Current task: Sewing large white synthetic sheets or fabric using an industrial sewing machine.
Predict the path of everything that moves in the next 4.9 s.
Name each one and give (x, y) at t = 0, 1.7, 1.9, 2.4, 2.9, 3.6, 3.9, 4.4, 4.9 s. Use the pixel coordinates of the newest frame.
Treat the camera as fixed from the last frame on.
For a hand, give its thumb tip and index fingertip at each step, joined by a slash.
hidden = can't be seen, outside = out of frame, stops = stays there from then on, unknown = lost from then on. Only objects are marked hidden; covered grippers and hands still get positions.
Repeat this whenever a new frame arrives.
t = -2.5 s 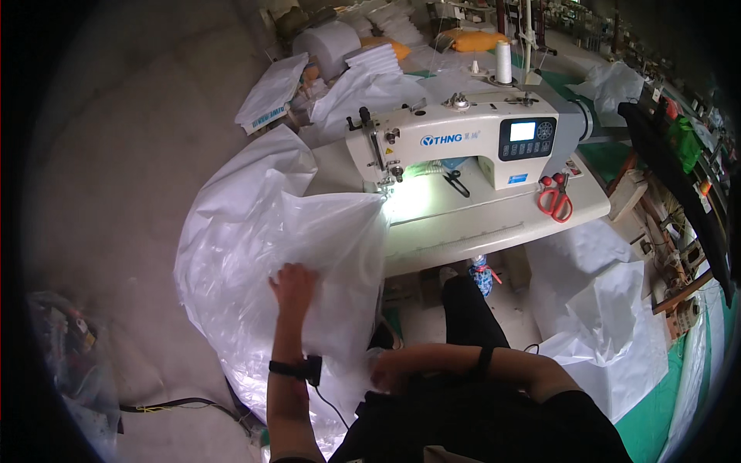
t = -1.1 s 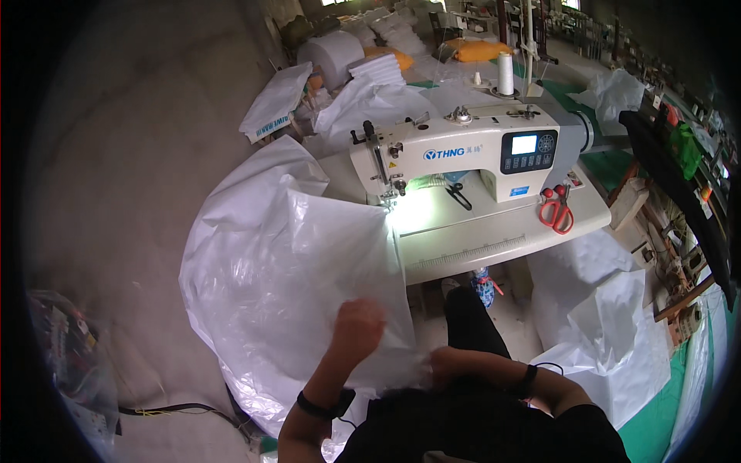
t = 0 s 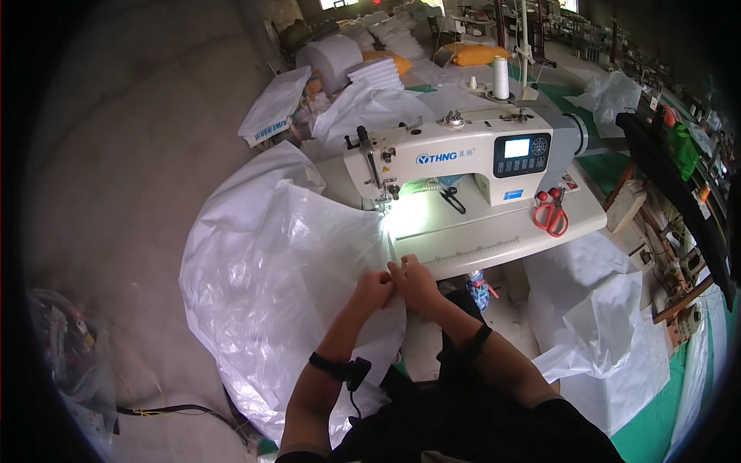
large white plastic-lined sheet: (289, 289) (290, 299) (290, 303) (290, 300) (291, 293) (295, 291) (293, 280) (293, 267) (294, 256)
left hand: (396, 284)/(396, 289) (379, 339)/(371, 328) (352, 335)/(350, 328) (367, 342)/(364, 342) (380, 349)/(378, 349) (373, 271)/(377, 265) (296, 303)/(286, 288) (289, 285)/(277, 274) (291, 265)/(278, 255)
right hand: (392, 267)/(406, 262) (386, 352)/(387, 347) (390, 329)/(384, 328) (389, 323)/(385, 323) (389, 310)/(386, 307) (413, 327)/(408, 300) (404, 295)/(402, 270) (398, 273)/(400, 251) (391, 248)/(393, 239)

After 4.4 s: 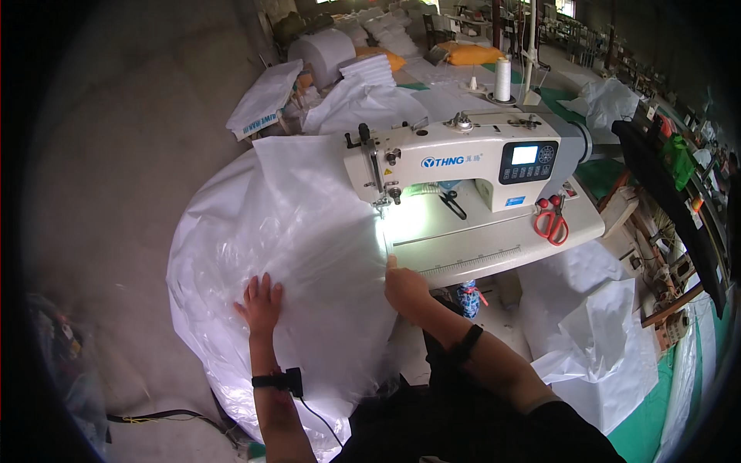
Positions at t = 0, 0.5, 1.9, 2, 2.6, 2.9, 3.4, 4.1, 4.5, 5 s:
large white plastic-lined sheet: (284, 272) (284, 259) (274, 290) (270, 289) (281, 282) (284, 289) (287, 289) (291, 285) (290, 287) (286, 282)
left hand: (279, 290)/(266, 278) (281, 268)/(266, 257) (270, 230)/(279, 234) (273, 229)/(281, 228) (180, 411)/(178, 408) (260, 388)/(251, 379) (372, 310)/(365, 311) (389, 336)/(381, 340) (384, 331)/(380, 327) (306, 302)/(295, 287)
right hand: (395, 279)/(397, 256) (387, 253)/(389, 243) (410, 370)/(413, 372) (410, 371)/(413, 373) (389, 368)/(386, 364) (389, 341)/(384, 334) (395, 334)/(396, 327) (387, 316)/(376, 310) (400, 303)/(404, 280) (395, 291)/(397, 265)

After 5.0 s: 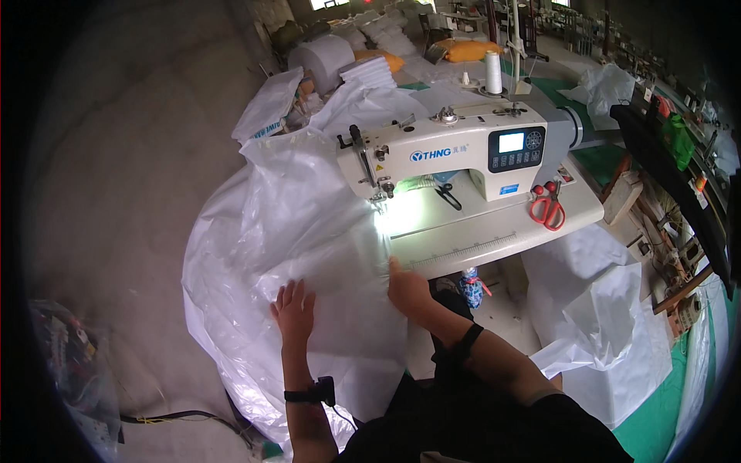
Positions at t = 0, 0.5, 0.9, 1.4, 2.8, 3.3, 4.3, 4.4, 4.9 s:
left hand: (312, 297)/(302, 284) (309, 274)/(297, 260) (304, 255)/(293, 246) (341, 323)/(336, 316) (235, 303)/(231, 295) (257, 290)/(244, 278) (388, 324)/(382, 319) (390, 327)/(387, 327) (323, 300)/(319, 292)
right hand: (396, 283)/(397, 258) (390, 248)/(393, 240) (381, 287)/(384, 290) (387, 363)/(382, 363) (417, 341)/(425, 338) (396, 345)/(394, 349) (396, 296)/(397, 306) (394, 290)/(400, 292) (401, 285)/(401, 266)

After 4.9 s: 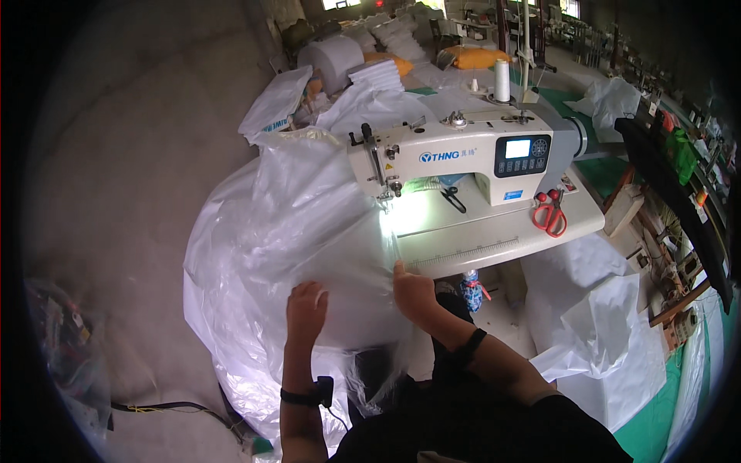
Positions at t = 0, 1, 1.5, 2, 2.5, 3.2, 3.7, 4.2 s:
large white plastic-lined sheet: (289, 275) (288, 265) (291, 265) (291, 266) (287, 258) (284, 252) (287, 243) (287, 238)
left hand: (325, 295)/(321, 287) (312, 253)/(304, 247) (402, 290)/(404, 280) (400, 302)/(400, 288) (292, 287)/(301, 272) (289, 261)/(296, 245) (334, 282)/(344, 256) (369, 232)/(370, 229)
right hand: (403, 284)/(404, 265) (400, 273)/(400, 276) (407, 275)/(401, 278) (404, 270)/(406, 265) (399, 280)/(402, 257) (394, 241)/(397, 239) (404, 245)/(396, 239) (402, 249)/(396, 242)

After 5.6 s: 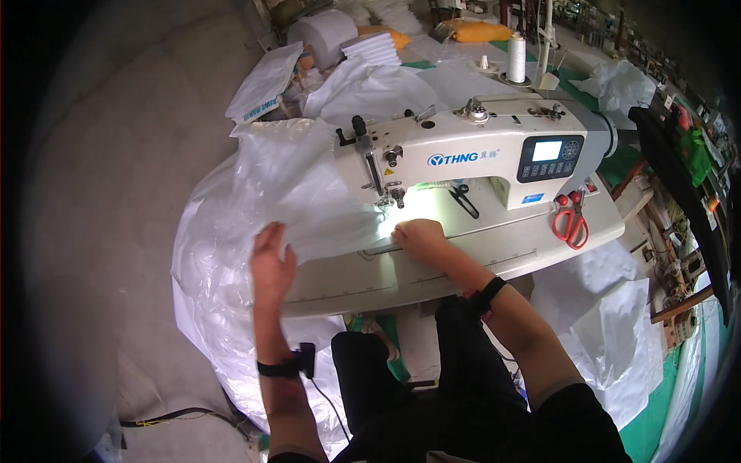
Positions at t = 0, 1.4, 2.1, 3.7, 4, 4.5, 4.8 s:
large white plastic-lined sheet: (266, 252) (265, 261) (267, 257) (238, 302) (265, 278) (287, 265) (262, 290)
left hand: (288, 246)/(281, 228) (379, 250)/(388, 237) (375, 230)/(380, 222) (338, 317)/(331, 299) (258, 335)/(288, 347) (236, 248)/(251, 230) (158, 336)/(146, 324)
right hand: (395, 236)/(401, 237) (410, 247)/(397, 237) (404, 238)/(408, 241) (368, 328)/(356, 312) (507, 310)/(488, 304) (493, 345)/(476, 340) (400, 388)/(391, 384)

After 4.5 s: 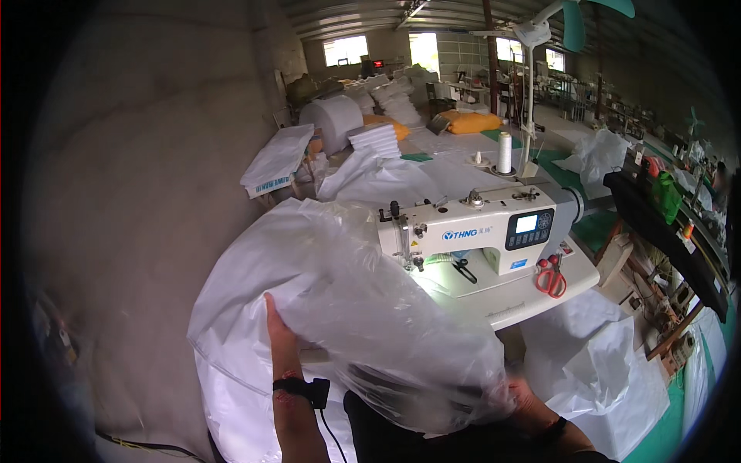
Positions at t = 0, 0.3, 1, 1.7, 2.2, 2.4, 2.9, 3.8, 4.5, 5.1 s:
large white plastic-lined sheet: (324, 313) (299, 331) (277, 355) (266, 357) (287, 361) (288, 367) (282, 367) (301, 369) (311, 376) (309, 374)
left hand: (274, 295)/(286, 284) (181, 357)/(166, 344) (286, 354)/(278, 337) (283, 330)/(270, 316) unknown
right hand: (497, 376)/(481, 376) (418, 421)/(408, 422) (318, 431)/(297, 414) (312, 367)/(310, 350) (417, 397)/(411, 390) (422, 392)/(423, 383) (375, 404)/(371, 405) (424, 422)/(415, 420) (415, 370)/(419, 350) (416, 363)/(417, 340)

